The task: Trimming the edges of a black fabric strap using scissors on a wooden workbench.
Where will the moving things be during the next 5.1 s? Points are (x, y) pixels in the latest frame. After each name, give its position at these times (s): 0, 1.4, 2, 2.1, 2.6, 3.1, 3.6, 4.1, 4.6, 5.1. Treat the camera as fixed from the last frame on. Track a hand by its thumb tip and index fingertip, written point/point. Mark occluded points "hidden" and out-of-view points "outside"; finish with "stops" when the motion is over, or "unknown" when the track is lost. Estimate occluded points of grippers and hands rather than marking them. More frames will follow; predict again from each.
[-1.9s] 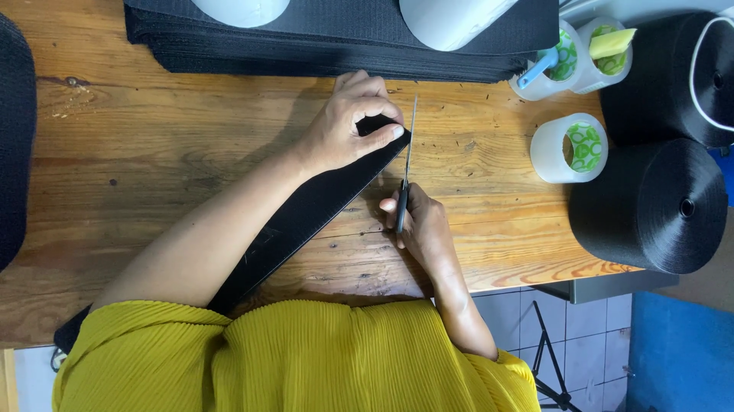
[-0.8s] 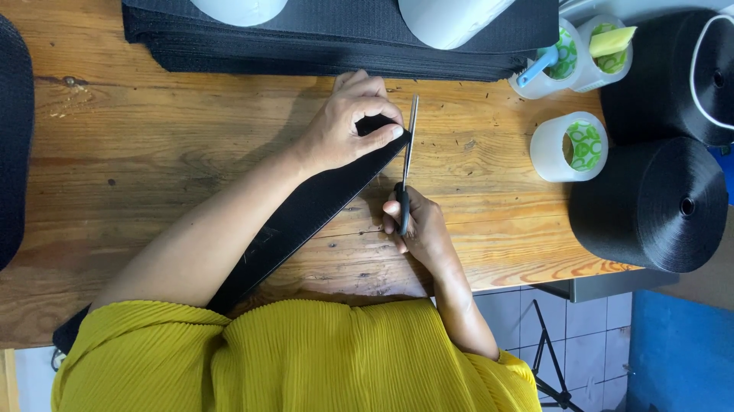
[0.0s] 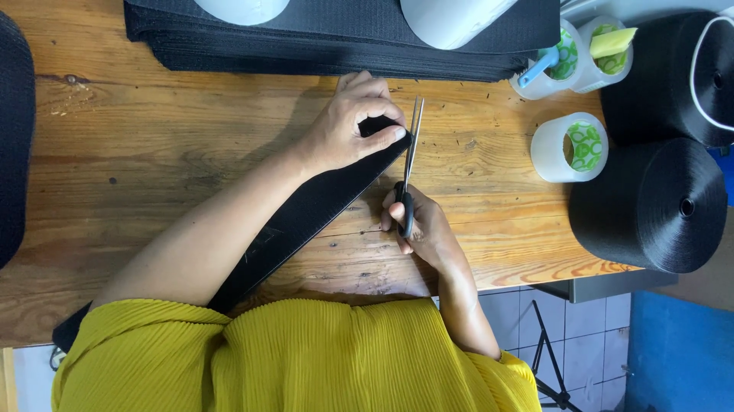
black-handled scissors: (407, 177) (410, 173) (411, 169) (411, 170) (410, 170) (409, 169) (444, 178) (408, 183) (403, 175) (407, 171)
right hand: (394, 205)/(389, 211) (390, 201)/(392, 205) (387, 196)/(397, 196) (386, 199)/(397, 196) (386, 196)/(397, 199) (384, 192)/(398, 202) (436, 216)/(411, 211) (396, 206)/(378, 203) (385, 199)/(380, 203) (380, 195)/(391, 197)

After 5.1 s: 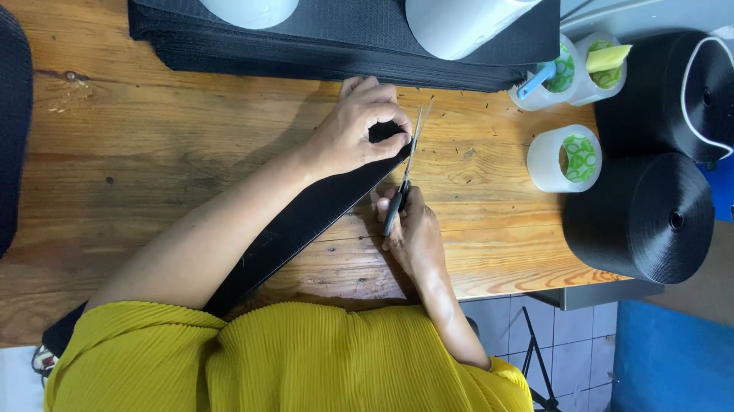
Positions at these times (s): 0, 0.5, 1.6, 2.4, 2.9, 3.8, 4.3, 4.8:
right hand: (379, 200)/(390, 203) (379, 196)/(385, 203) (376, 192)/(385, 205) (375, 193)/(387, 208) (379, 196)/(394, 212) (383, 199)/(403, 205) (384, 199)/(406, 206) (387, 203)/(412, 210)

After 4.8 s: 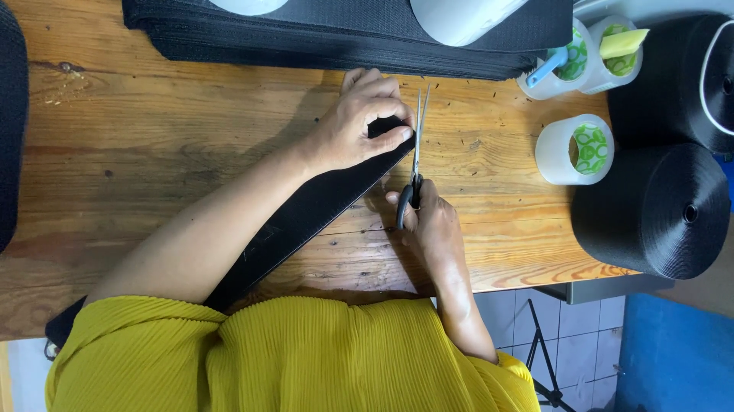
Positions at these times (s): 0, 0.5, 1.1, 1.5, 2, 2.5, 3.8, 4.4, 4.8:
black-handled scissors: (415, 169) (415, 172) (439, 188) (423, 186) (417, 185) (417, 181) stops
right hand: (391, 196)/(417, 203) (397, 192)/(405, 208) (431, 220)/(418, 225) (417, 214)/(408, 220) (409, 210)/(401, 221) (401, 212)/(405, 213) (409, 207)/(401, 218) (408, 206)/(399, 217) (398, 205)/(405, 215)

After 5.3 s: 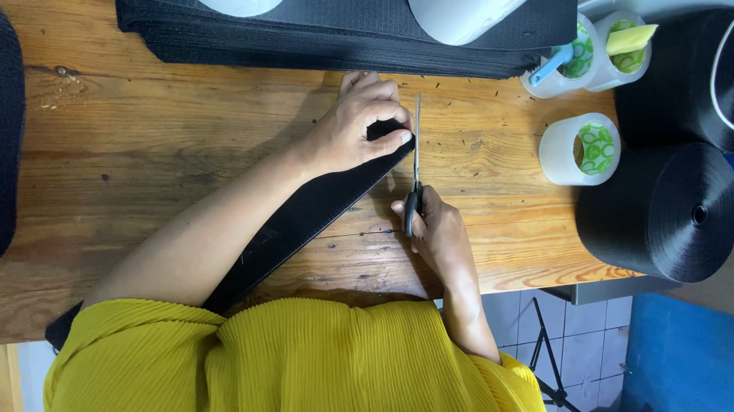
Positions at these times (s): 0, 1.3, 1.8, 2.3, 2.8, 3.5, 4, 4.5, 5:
black-handled scissors: (416, 176) (413, 183) (476, 169) (461, 168) (469, 147) (450, 141) (451, 142) (450, 142) (446, 165)
wide black fabric strap: (284, 225) (284, 226) (289, 227) (291, 230) (293, 229) (296, 219) (293, 211) stops
left hand: (411, 137)/(406, 133) (410, 137)/(407, 134) (410, 147)/(406, 145) (413, 148)/(406, 150) (414, 143)/(409, 149) (412, 147)/(425, 116) (399, 136)/(394, 123) (396, 150)/(398, 129) (397, 144)/(398, 126)
right hand: (396, 204)/(414, 214) (403, 212)/(394, 221) (443, 183)/(439, 186) (430, 187)/(430, 194) (428, 168)/(437, 163) (413, 163)/(415, 162) (413, 163)/(417, 165) (413, 164)/(418, 165) (433, 193)/(426, 198)

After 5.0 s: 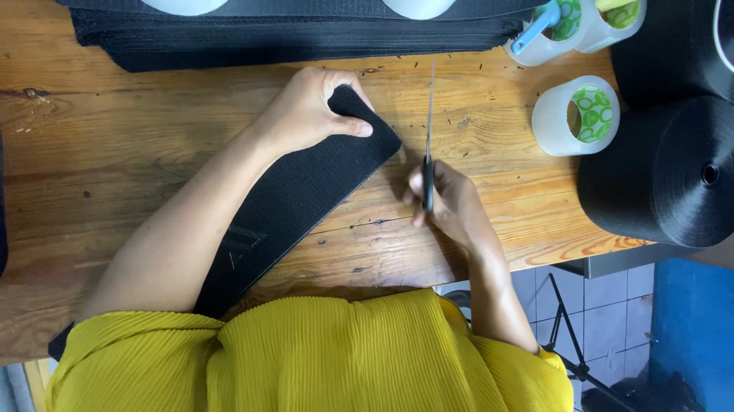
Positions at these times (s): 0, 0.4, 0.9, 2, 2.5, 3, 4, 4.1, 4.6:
black-handled scissors: (429, 149) (421, 173) stops
right hand: (418, 179)/(412, 185) (410, 216)/(418, 200) (405, 211)/(414, 210) (409, 211)/(415, 205) (429, 215)/(415, 199) (423, 215)/(413, 197) (411, 207)/(421, 185) (410, 207)/(427, 200) (412, 209)/(430, 202)

